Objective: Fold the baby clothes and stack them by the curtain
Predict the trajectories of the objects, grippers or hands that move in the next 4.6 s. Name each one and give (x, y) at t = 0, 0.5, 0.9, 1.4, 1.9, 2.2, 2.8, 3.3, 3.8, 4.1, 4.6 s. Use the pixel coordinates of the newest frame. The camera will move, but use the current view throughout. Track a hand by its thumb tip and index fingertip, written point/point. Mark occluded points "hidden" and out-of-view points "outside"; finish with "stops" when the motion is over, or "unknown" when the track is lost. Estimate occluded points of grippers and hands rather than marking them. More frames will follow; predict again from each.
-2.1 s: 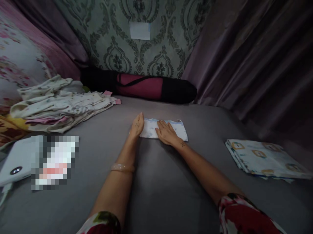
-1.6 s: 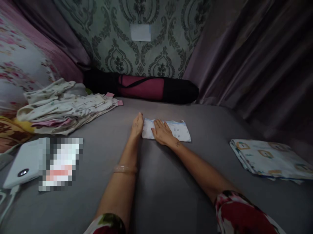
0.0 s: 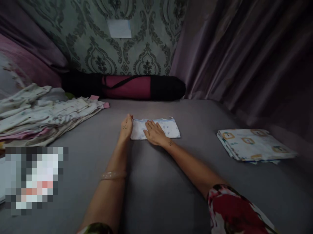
left hand: (128, 114)/(135, 116) (141, 116)/(144, 119) (152, 127)/(150, 123) (148, 125)/(144, 120) (142, 122)/(141, 120) (143, 122)/(141, 121) (137, 115)/(136, 114) (132, 137)/(139, 136) (135, 128)/(141, 124) (152, 128)/(152, 122) (153, 130)/(151, 123)
right hand: (145, 130)/(146, 123) (153, 128)/(154, 121) (160, 126)/(161, 120) (165, 123)/(165, 118) (168, 122)/(166, 119) (169, 121)/(168, 120) (175, 118)/(174, 116) (180, 133)/(172, 133) (167, 124)/(164, 127) (154, 129)/(153, 121) (154, 130)/(152, 123)

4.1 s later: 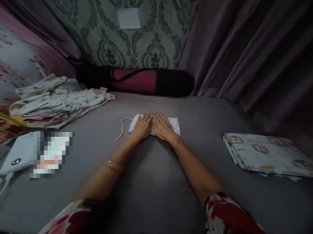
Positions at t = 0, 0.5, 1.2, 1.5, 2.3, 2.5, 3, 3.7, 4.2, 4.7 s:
left hand: (152, 123)/(153, 117) (153, 125)/(153, 118) (150, 124)/(145, 117) (147, 124)/(144, 117) (140, 118)/(142, 114) (139, 117)/(141, 113) (132, 113)/(135, 111) (129, 112)/(133, 112) (132, 112)/(135, 112) (152, 125)/(153, 118)
right hand: (154, 124)/(154, 116) (154, 125)/(153, 118) (158, 125)/(163, 118) (161, 124)/(164, 118) (157, 124)/(159, 117) (157, 124)/(159, 118) (149, 124)/(152, 117) (135, 122)/(139, 114) (135, 121)/(138, 114) (154, 126)/(154, 118)

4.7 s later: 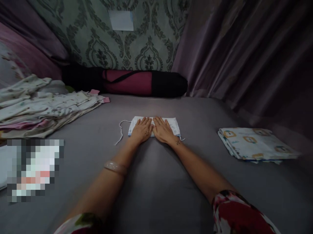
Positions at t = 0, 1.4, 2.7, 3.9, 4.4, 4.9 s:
white baby garment with blue trim and ties: (154, 126) (154, 126) (153, 127) (251, 136) (245, 138) (239, 137)
left hand: (152, 126)/(151, 119) (143, 122)/(135, 117) (141, 122)/(136, 123) (254, 140)/(253, 134) (252, 142)/(247, 140) (221, 137)/(219, 139)
right hand: (154, 126)/(153, 119) (167, 123)/(171, 118) (174, 131)/(176, 131) (295, 138)/(290, 132) (286, 142)/(284, 137) (277, 143)/(280, 140)

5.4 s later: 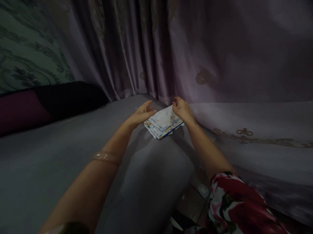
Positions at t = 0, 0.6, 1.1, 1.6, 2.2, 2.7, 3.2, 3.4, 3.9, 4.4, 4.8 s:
white baby garment with blue trim and ties: (164, 117) (68, 153) stops
cream patterned button-up baby shirt: hidden hidden hidden hidden hidden hidden hidden hidden outside outside (31, 173)
left hand: (156, 111)/(152, 100) (100, 140)/(100, 135) (3, 181)/(5, 177) outside outside unknown
right hand: (174, 103)/(174, 98) (155, 118)/(157, 114) unknown

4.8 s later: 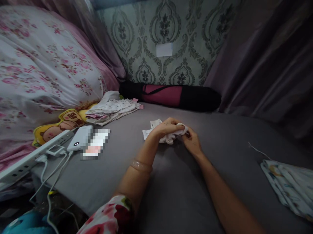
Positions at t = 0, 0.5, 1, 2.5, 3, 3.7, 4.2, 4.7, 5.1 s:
cream patterned button-up baby shirt: (165, 133) (167, 134) (195, 137) (207, 143) (209, 143) (208, 145) (205, 143) (192, 135) (172, 129)
left hand: (184, 129)/(184, 132) (177, 127)/(177, 130) (179, 119)/(180, 120) (184, 139)/(184, 134) (193, 152)/(196, 150) (196, 148)/(200, 146) (184, 132)/(185, 132) (173, 119)/(171, 121) (147, 93)/(149, 95)
right hand: (180, 132)/(179, 125) (180, 131)/(178, 130) (209, 123)/(208, 121) (232, 122)/(229, 124) (237, 122)/(236, 123) (235, 123)/(235, 123) (231, 126)/(228, 128) (216, 125)/(214, 127) (231, 108)/(227, 108)

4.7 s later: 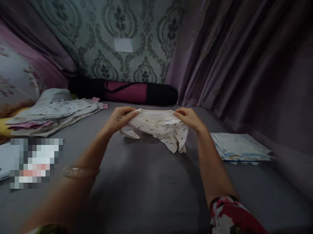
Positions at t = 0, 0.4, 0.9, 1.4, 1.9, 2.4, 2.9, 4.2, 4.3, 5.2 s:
cream patterned button-up baby shirt: (159, 125) (136, 126) (146, 104) (152, 112) (151, 104) (149, 118) (145, 124) (142, 144) (142, 142) (142, 137)
left hand: (139, 112)/(139, 115) (106, 87)/(109, 91) (123, 88)/(123, 91) (131, 87)/(127, 87) (134, 83)/(132, 89) (130, 85)/(130, 91) (107, 92)/(107, 85) (135, 117)/(133, 119) (135, 116)/(133, 118) (138, 122)/(135, 116)
right hand: (174, 113)/(173, 116) (176, 98)/(176, 99) (173, 86)/(174, 89) (176, 87)/(176, 91) (174, 91)/(173, 95) (172, 88)/(170, 91) (190, 100)/(184, 95) (159, 120)/(160, 122) (159, 119)/(160, 121) (151, 122)/(153, 117)

